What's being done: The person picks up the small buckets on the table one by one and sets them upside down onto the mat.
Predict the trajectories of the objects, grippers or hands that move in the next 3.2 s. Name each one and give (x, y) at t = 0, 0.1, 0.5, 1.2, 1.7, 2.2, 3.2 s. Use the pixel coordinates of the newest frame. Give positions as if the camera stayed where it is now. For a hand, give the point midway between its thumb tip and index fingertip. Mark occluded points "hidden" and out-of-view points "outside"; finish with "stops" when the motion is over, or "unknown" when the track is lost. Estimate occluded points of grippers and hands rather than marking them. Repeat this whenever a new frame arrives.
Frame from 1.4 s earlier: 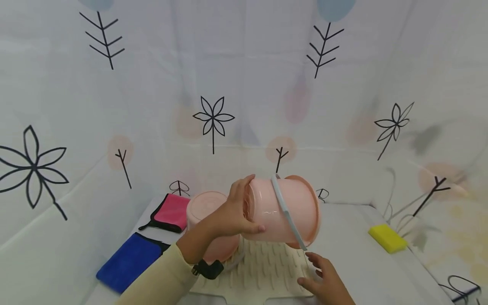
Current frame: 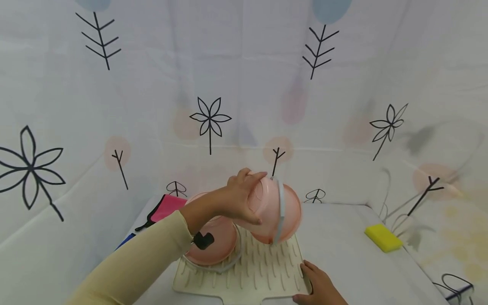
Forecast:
small pink bucket with gray handle: (274, 211) (271, 213) (268, 227) (272, 230) stops
left hand: (272, 198) (272, 199) (279, 209) (290, 215) (297, 215) stops

